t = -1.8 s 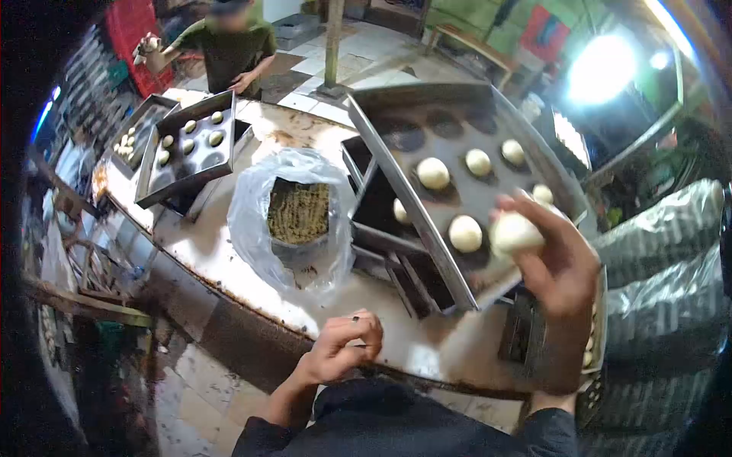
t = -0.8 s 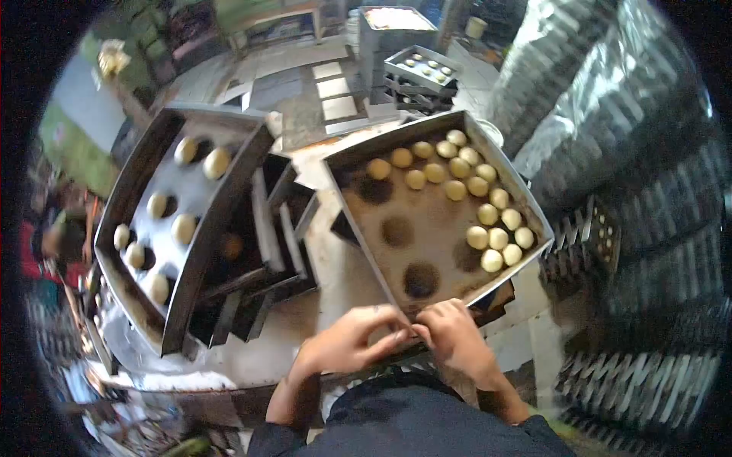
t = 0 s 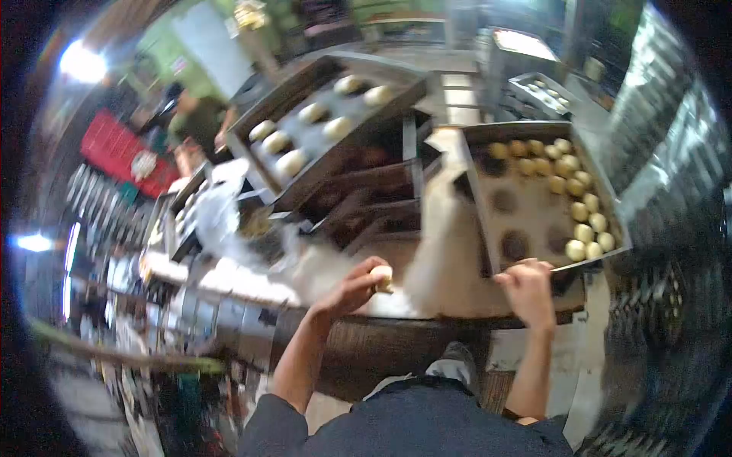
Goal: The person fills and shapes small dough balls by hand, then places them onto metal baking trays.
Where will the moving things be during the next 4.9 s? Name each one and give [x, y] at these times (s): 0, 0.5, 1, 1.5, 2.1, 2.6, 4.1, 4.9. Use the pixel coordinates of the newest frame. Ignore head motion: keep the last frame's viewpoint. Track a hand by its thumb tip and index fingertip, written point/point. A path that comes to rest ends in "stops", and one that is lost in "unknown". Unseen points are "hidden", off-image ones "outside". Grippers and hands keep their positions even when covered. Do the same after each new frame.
pale dough ball: [381, 275] [264, 356] [219, 298] [230, 277] [226, 321] [251, 400] [288, 358] [300, 214]
left hand: [383, 275]/[391, 271] [275, 354]/[277, 342] [225, 302]/[232, 299] [234, 279]/[243, 280] [231, 318]/[240, 309] [250, 408]/[257, 384] [270, 356]/[289, 353] [149, 283]/[139, 211]
right hand: [498, 278]/[505, 280] [269, 343]/[271, 330] [242, 252]/[243, 247] [249, 235]/[251, 232] [234, 333]/[228, 323] [258, 408]/[248, 384] [285, 358]/[282, 350] [286, 207]/[292, 200]

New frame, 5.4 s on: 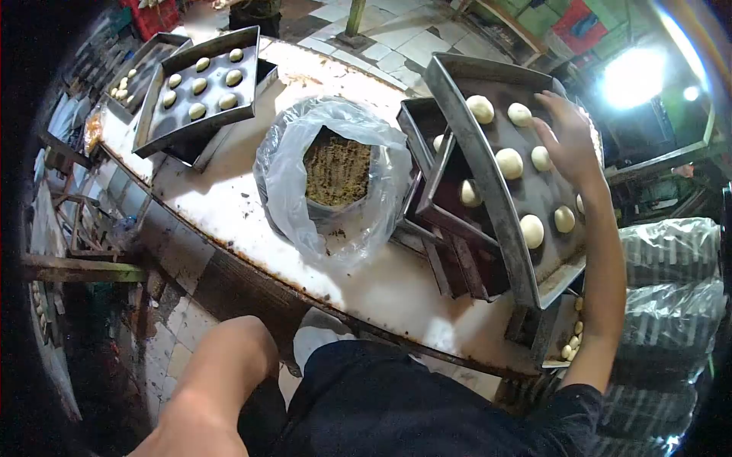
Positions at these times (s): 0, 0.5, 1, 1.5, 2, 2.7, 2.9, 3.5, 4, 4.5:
pale dough ball: [580, 304] [580, 304] [580, 304] [580, 304] [575, 307] [575, 307] [576, 307] [281, 374] [266, 316] [236, 277]
right hand: [541, 119]/[541, 94] [637, 308]/[648, 293] [589, 315]/[588, 314] [583, 305]/[580, 305] [563, 408]/[550, 414] [593, 305]/[588, 307] [573, 305]/[576, 301] [306, 428]/[301, 419] [345, 240]/[347, 229] [319, 136]/[325, 120]

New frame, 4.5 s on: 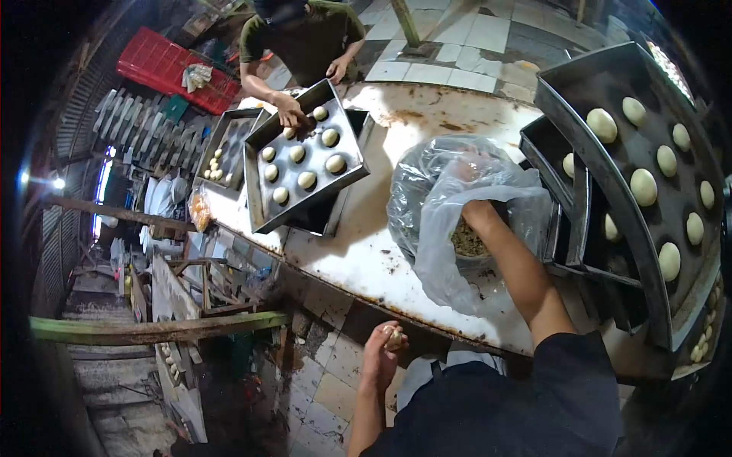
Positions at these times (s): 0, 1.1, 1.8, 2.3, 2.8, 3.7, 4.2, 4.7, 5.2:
pale dough ball: [393, 339] [454, 456] [604, 444] [607, 450] outside [566, 449] [630, 430] [624, 416] [641, 394]
left hand: [386, 330]/[393, 323] [439, 455]/[456, 447] [602, 438]/[608, 426] [612, 449]/[614, 434] outside outside [640, 436]/[643, 424] [637, 415]/[629, 414] [655, 418]/[662, 409]
right hand: [445, 181]/[445, 164] outside [596, 456]/[618, 441] outside/[618, 447] outside outside [635, 442]/[643, 439] [634, 425]/[639, 420] [663, 424]/[667, 391]

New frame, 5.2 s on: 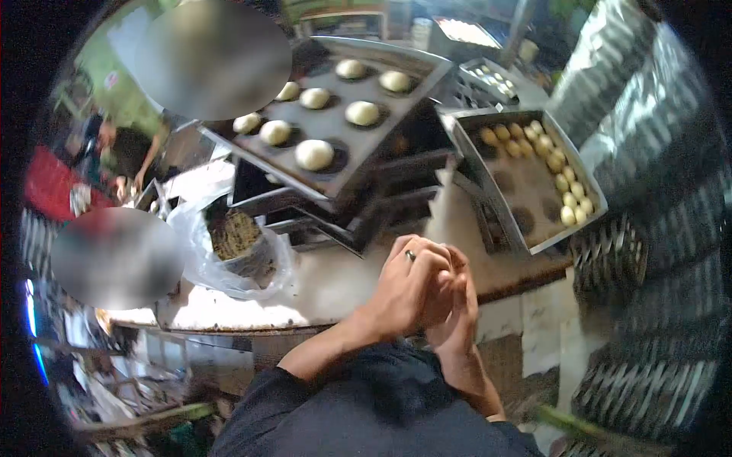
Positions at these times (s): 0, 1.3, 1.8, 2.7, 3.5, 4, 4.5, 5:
pale dough ball: [444, 280] [314, 63] stops
left hand: [447, 281]/[444, 265] [242, 235]/[242, 228] [193, 225]/[199, 229] [242, 241]/[244, 242] [311, 111]/[310, 106] [326, 114]/[320, 103] [407, 257]/[401, 229] outside/[550, 436]
right hand: [464, 276]/[445, 246] [459, 84]/[442, 66] [558, 108]/[554, 107] [592, 226]/[586, 215] [531, 223]/[523, 204] [603, 181]/[592, 181] [542, 276]/[528, 276] outside/[573, 416]

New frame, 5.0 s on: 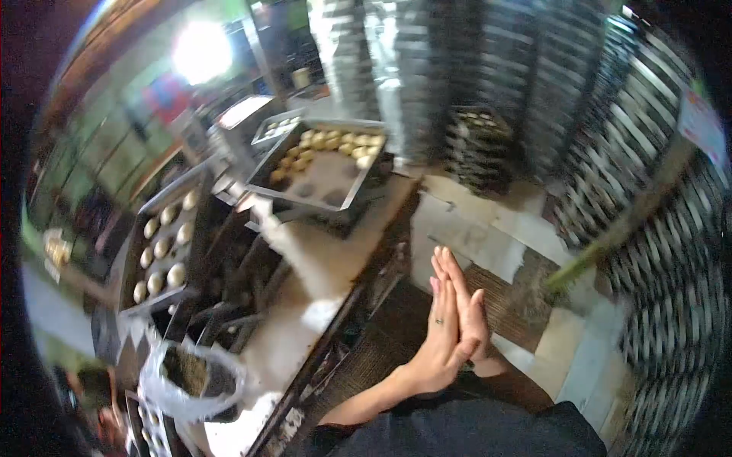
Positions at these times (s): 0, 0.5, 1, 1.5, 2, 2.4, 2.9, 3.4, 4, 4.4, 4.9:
square metal baking tray with dark spots: hidden hidden [722, 291] [722, 291] [722, 291] [723, 287] [720, 291] hidden outside [471, 442] [197, 360]
left hand: [477, 342]/[445, 282] [666, 301]/[664, 275] [655, 300]/[652, 302] [677, 263]/[678, 262] [691, 289]/[691, 291] [717, 268]/[715, 263] [716, 273]/[712, 271] [714, 330]/[710, 329] outside outside outside
right hand: [485, 291]/[444, 251] [665, 325]/[660, 291] [688, 315]/[683, 311] [694, 295]/[691, 295] [715, 295]/[714, 296] [696, 330]/[695, 337] [622, 323]/[616, 323] [601, 348]/[595, 348] [555, 399]/[547, 396] [495, 359]/[487, 369] [392, 221]/[366, 219]

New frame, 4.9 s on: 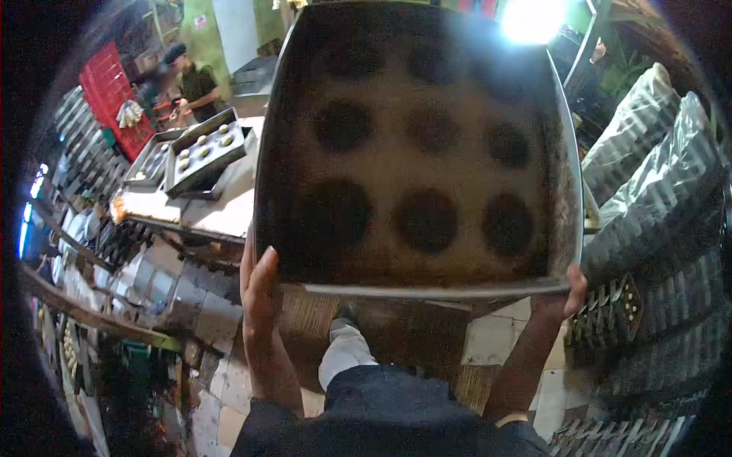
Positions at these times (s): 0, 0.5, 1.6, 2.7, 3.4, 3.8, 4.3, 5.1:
pale dough ball: hidden [550, 173] [564, 199] [294, 307] [338, 178] [271, 154] [264, 175] [254, 210]
square metal baking tray with dark spots: [423, 149] [411, 57] [469, 73] [408, 64] [408, 71] stops
clear plastic bag of filling: [299, 156] [299, 156] [299, 156] [299, 156] [299, 156] [299, 156] [285, 156] [279, 157]
left hand: [268, 252]/[267, 218] [331, 69]/[338, 74] [556, 199]/[552, 201] [297, 300]/[299, 295] [342, 187]/[345, 192] [276, 160]/[283, 163] [256, 168]/[259, 167] [252, 207]/[260, 212]
right hand: [580, 270]/[568, 249] [517, 96]/[516, 97] [543, 228]/[545, 228] [457, 94]/[470, 79] [334, 176]/[332, 169] [275, 159]/[275, 154] [278, 177]/[284, 169] [279, 169]/[280, 166]

